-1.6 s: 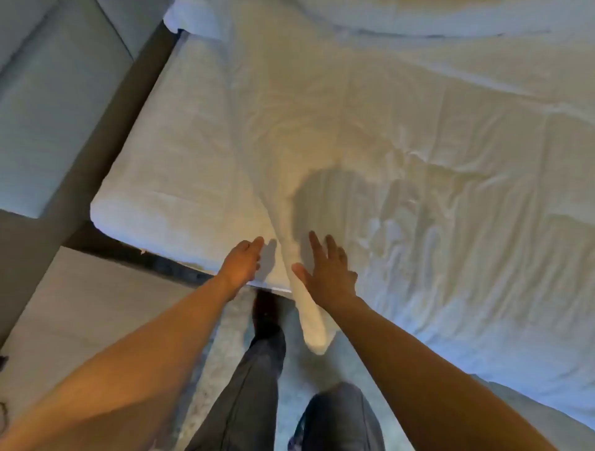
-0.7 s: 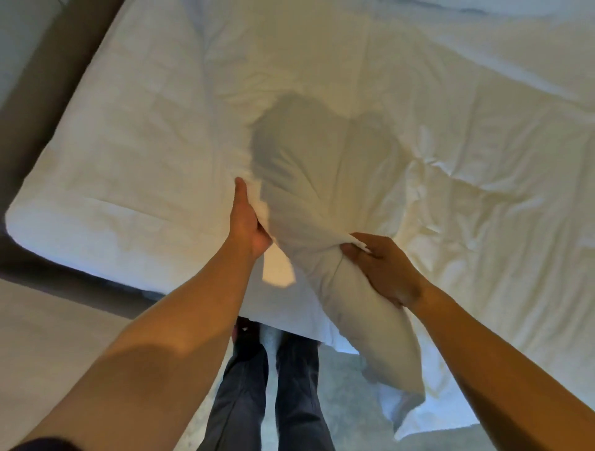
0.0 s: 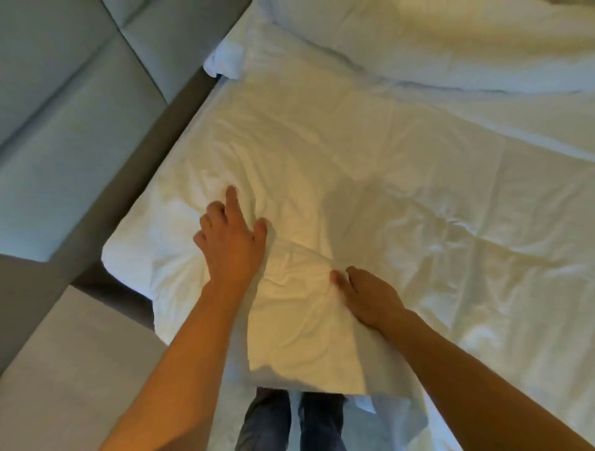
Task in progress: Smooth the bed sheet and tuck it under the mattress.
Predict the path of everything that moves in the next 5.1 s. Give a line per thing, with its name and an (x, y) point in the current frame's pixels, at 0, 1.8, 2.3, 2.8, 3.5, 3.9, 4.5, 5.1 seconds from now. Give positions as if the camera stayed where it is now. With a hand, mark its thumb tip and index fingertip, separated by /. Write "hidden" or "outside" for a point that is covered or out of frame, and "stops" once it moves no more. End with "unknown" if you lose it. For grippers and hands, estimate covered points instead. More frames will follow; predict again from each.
white duvet: (428, 177) hidden (377, 234) (450, 146) (421, 132) (446, 150) (544, 208) (575, 199)

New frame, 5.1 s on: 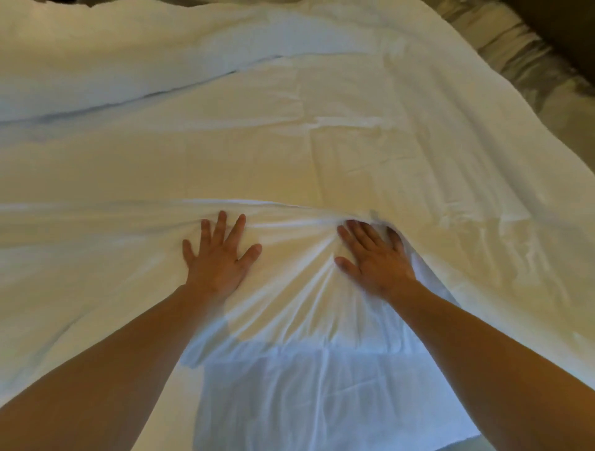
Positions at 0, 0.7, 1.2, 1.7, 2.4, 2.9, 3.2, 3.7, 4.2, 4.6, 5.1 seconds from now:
white duvet: (242, 167) (346, 175) (393, 193) (374, 154) (411, 172) (431, 180) (458, 174) (454, 149) (427, 154) (433, 158) (435, 151)
left hand: (258, 246)/(242, 216) (350, 249)/(338, 224) (347, 249)/(330, 227) (354, 239)/(327, 225) (430, 236)/(414, 211) (427, 245)/(409, 220) (430, 247)/(412, 222) (434, 245)/(410, 225) (435, 221)/(397, 208) (422, 198)/(390, 204) (456, 190)/(421, 177)
right hand: (340, 255)/(343, 223) (399, 286)/(400, 256) (543, 306)/(569, 278) (523, 163)/(535, 163) outside/(567, 331) outside/(527, 362) outside outside (572, 186)/(577, 152) outside outside/(588, 167)

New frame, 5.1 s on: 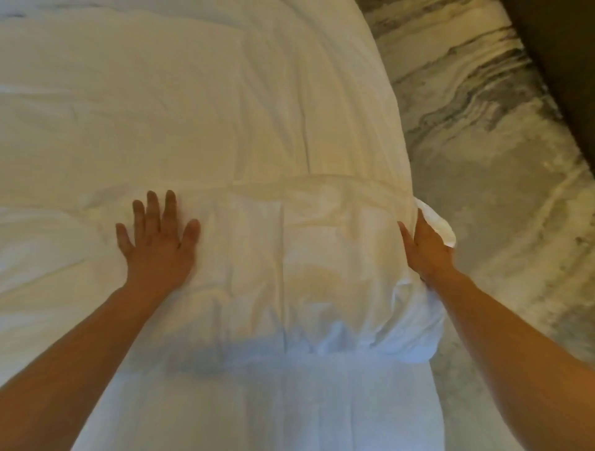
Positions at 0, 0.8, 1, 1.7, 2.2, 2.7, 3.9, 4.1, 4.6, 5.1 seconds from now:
white duvet: (177, 167) (239, 185) (256, 185) (266, 200) (262, 198) (251, 188) (154, 185) (135, 182) (52, 168) (3, 173)
left hand: (193, 224)/(170, 198) (309, 286)/(303, 252) (296, 286)/(286, 254) (338, 300)/(317, 270) (325, 312)/(309, 280) (322, 304)/(304, 273) (245, 261)/(222, 234) (238, 265)/(223, 237) (52, 237)/(42, 207) outside
right hand: (398, 221)/(416, 212) (499, 303)/(475, 301) (556, 289)/(519, 299) (447, 328)/(458, 311) (503, 316)/(482, 333) (475, 238)/(460, 245) (367, 245)/(379, 217) (362, 240)/(375, 215) (182, 208)/(192, 184) (36, 192)/(113, 208)

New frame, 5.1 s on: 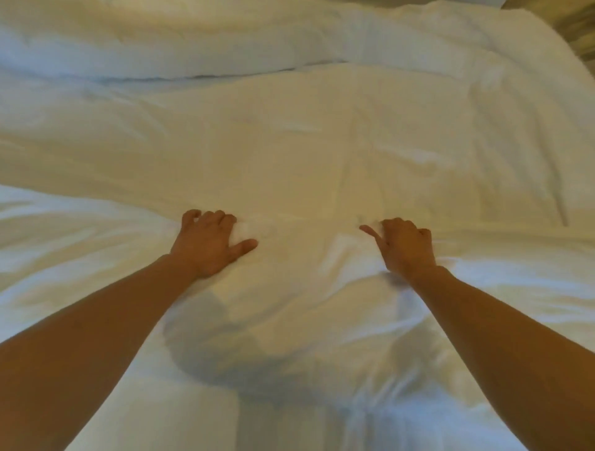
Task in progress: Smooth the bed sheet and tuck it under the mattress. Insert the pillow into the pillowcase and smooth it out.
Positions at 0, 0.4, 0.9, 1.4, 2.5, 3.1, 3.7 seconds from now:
white duvet: (288, 195) (286, 161) (266, 177) (170, 159) (120, 130) (112, 98) (138, 117)
left hand: (253, 239)/(232, 225) (231, 153)/(209, 165) (228, 205)/(221, 179) (47, 185)/(54, 169) outside/(1, 125) outside outside
right hand: (366, 222)/(382, 241) (400, 163)/(416, 201) (365, 210)/(387, 195) (174, 184)/(196, 181) (99, 156)/(134, 150) (101, 144)/(123, 128) (119, 153)/(139, 139)

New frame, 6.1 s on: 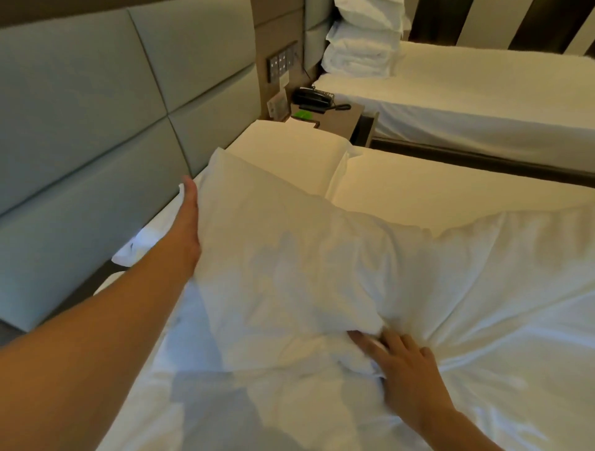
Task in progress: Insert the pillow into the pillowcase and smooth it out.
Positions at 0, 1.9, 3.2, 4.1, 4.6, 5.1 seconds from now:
white duvet: (390, 316) (393, 318) (372, 319) (427, 337) (428, 354) (452, 357)
left hand: (181, 172)/(216, 190) (243, 147)/(248, 162) (179, 232)/(145, 204) (311, 304)/(293, 271) (366, 365)/(350, 327) (384, 364)/(357, 330)
right hand: (393, 410)/(354, 337) (460, 306)/(426, 298) (374, 324)/(349, 324) outside outside outside

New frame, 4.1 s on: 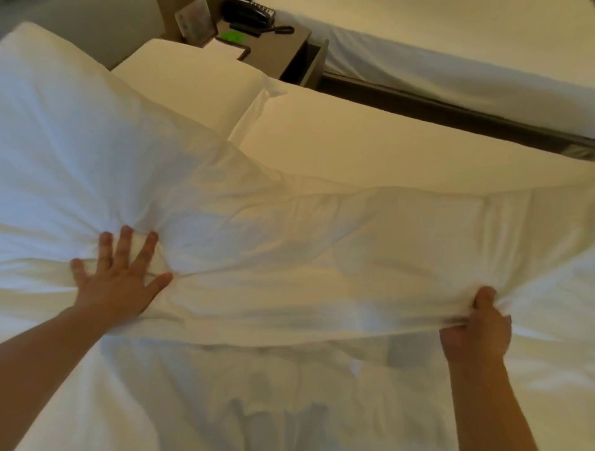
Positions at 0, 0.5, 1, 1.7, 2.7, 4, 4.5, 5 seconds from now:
white duvet: (316, 298) (301, 339) (346, 341) (465, 354) (531, 386) (590, 415) outside outside
left hand: (168, 272)/(150, 235) (210, 337)/(203, 297) (225, 337)/(211, 300) (415, 367)/(399, 332) (573, 412)/(519, 355) outside outside/(594, 377) outside/(594, 379)
right hand: (483, 287)/(479, 285) (479, 351)/(478, 346) (461, 340)/(459, 340) outside/(586, 280) outside outside outside outside

